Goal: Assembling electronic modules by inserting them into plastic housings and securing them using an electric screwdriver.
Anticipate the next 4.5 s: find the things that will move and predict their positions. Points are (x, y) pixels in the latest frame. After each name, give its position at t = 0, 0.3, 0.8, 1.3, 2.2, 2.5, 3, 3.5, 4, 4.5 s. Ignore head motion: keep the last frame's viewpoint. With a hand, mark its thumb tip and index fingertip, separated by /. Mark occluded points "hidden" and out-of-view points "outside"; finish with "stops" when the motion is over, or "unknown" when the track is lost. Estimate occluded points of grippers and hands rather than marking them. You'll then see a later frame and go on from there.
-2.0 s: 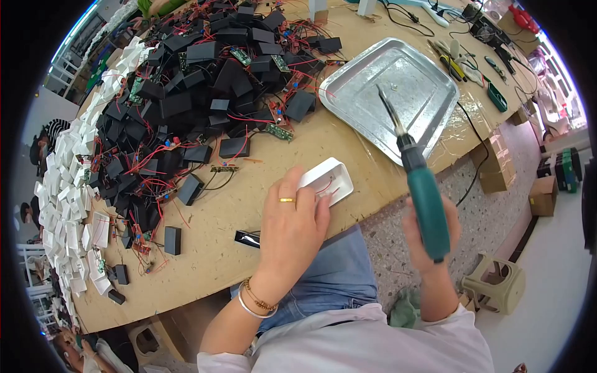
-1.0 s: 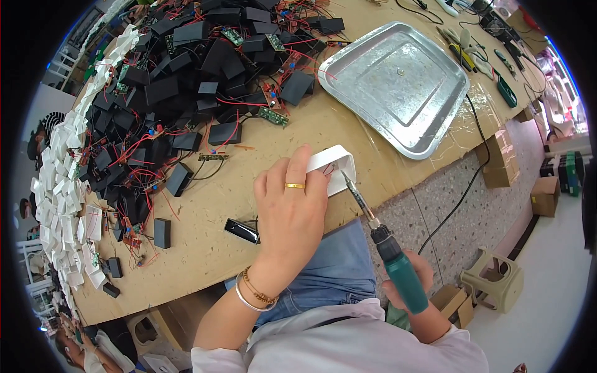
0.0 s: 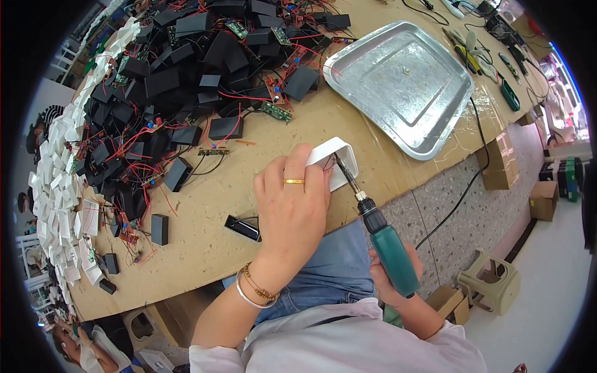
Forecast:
green soldering gun: (386, 242) (387, 242) (388, 244) (388, 245) (390, 238) (392, 238) (394, 238) (394, 238) (397, 234) (398, 234)

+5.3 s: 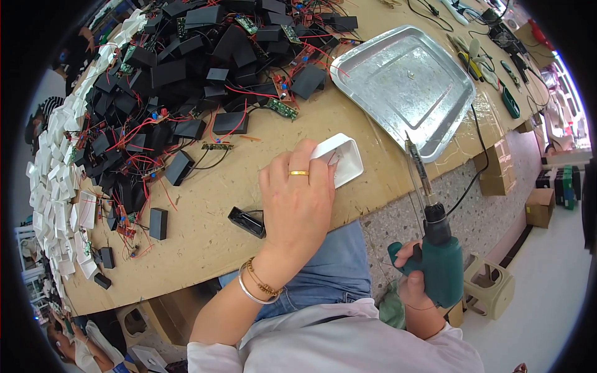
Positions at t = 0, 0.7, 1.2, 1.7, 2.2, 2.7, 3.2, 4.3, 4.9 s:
green soldering gun: (440, 254) (433, 253) (442, 137) (414, 98) stops
white plastic housing: (334, 162) (334, 162) (324, 166) (308, 156) (153, 185) (63, 262) (80, 253) stops
black module with wired circuit board: (246, 221) (246, 221) (246, 221) (156, 260) (118, 277) (101, 285) stops
white plastic housing: hidden hidden hidden hidden (85, 167) (85, 167) (85, 167) (92, 228) (185, 214)
left hand: (328, 173)/(319, 170) (327, 173)/(317, 171) (327, 190)/(305, 166) (308, 187)/(275, 130) (193, 214)/(124, 169) (73, 255)/(56, 262) (96, 197)/(84, 193) (94, 218)/(95, 198) (198, 209)/(175, 171)
right hand: (412, 275)/(411, 252) (397, 272)/(402, 251) (434, 173)/(454, 155) (429, 133)/(439, 108) (306, 187)/(308, 166) (300, 183)/(299, 166) (302, 181)/(302, 167) (255, 160)/(252, 136) outside

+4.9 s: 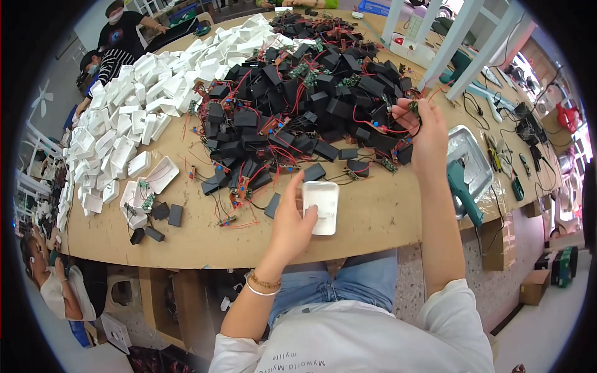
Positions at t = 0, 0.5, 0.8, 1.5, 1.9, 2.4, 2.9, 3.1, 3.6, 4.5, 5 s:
green soldering gun: (457, 179) (457, 179) (457, 179) (457, 179) (457, 179) (457, 179) (457, 180) (463, 187) (427, 271) (406, 271) (417, 260)
white plastic housing: (320, 207) (338, 213) (328, 214) (351, 203) (366, 192) (361, 202) (366, 202) stops
black module with wired circuit board: (405, 149) (412, 197) (378, 249) (322, 234) (294, 226) stops
left hand: (316, 209)/(304, 175) (329, 221)/(332, 187) (385, 211)/(385, 185) (355, 207)/(347, 202) (365, 208)/(367, 201) (359, 206)/(360, 202) (360, 209)/(358, 204) (363, 206)/(361, 200) (360, 206)/(361, 202) (364, 206)/(360, 201) (366, 206)/(359, 201)
right hand: (427, 100)/(414, 102) (446, 160)/(431, 156) (393, 203)/(378, 210) (351, 208)/(357, 194) (367, 203)/(375, 189) (410, 211)/(421, 193) (459, 201)/(474, 188) (463, 213)/(476, 195) (403, 286)/(410, 272) (387, 287)/(393, 271) (403, 277)/(399, 266)

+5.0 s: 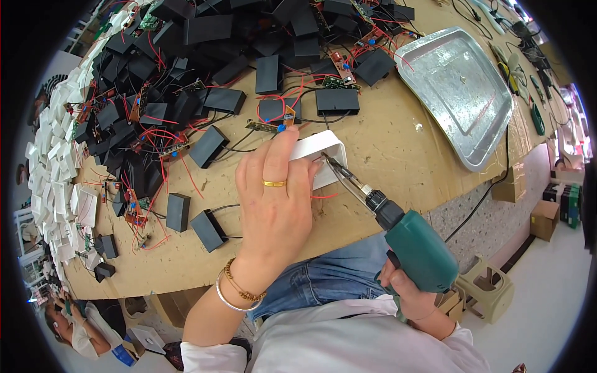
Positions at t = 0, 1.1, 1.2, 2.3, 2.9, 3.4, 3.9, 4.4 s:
green soldering gun: (413, 241) (412, 245) (410, 245) (414, 244) (416, 246) (421, 250) (437, 280) (432, 282)
right hand: (389, 277)/(387, 246) (385, 284)/(387, 249) (384, 284)/(386, 250) (385, 284)/(387, 253) (390, 287)/(390, 251) (393, 291)/(391, 254) (393, 306)/(394, 293) (390, 303)/(393, 291)

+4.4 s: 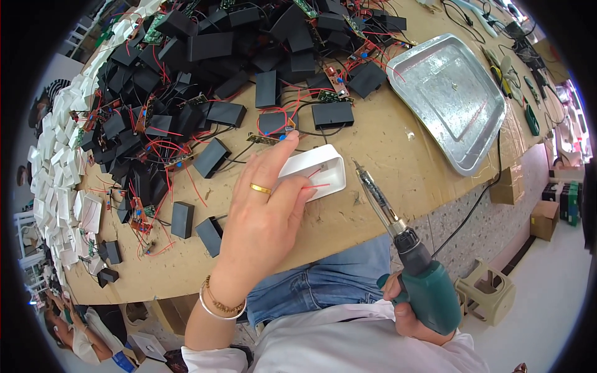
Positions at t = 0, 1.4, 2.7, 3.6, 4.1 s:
green soldering gun: (427, 284) (414, 283) (397, 258) (398, 257) (401, 255)
white plastic housing: (314, 173) (323, 175) (326, 174) stops
left hand: (312, 200)/(303, 187) (316, 185)/(308, 183) (312, 183)/(310, 182) (319, 184)/(310, 181) (318, 185)/(311, 180)
right hand: (387, 306)/(389, 294) (378, 302)/(386, 286) (364, 286)/(378, 261) (367, 285)/(374, 272) (368, 284)/(373, 275)

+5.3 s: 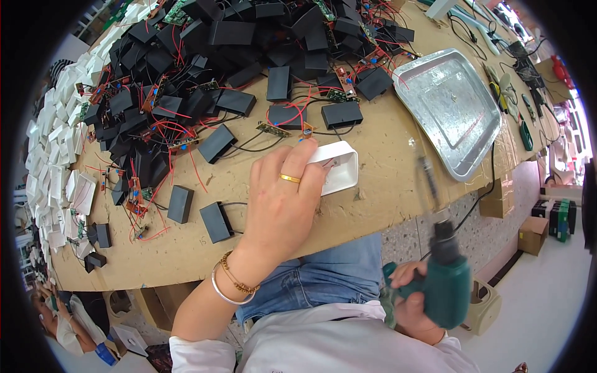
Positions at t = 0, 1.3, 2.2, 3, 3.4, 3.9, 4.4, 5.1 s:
green soldering gun: (448, 278) (457, 123) stops
white plastic housing: (329, 169) (100, 188) hidden (78, 181) stops
black module with wired circuit board: (216, 222) (184, 261) (99, 200) stops
white plastic housing: hidden hidden hidden (62, 104) (228, 206) (243, 206) (247, 181) (247, 181)
black module with wired circuit board: hidden hidden hidden (177, 81) (211, 33) (341, 222) (328, 231) (336, 252)
left hand: (319, 178)/(315, 171) (111, 224)/(90, 170) (85, 146)/(82, 155) (57, 116)/(55, 99) (220, 208)/(212, 189) (243, 213)/(223, 171) (326, 206)/(338, 181) (321, 231)/(330, 215)
right hand: (410, 293)/(410, 275) (393, 164)/(402, 147) (297, 186)/(290, 166) (177, 96)/(180, 67) (209, 1)/(210, 7) (401, 186)/(393, 136) (352, 214)/(351, 197) (332, 226)/(327, 214)

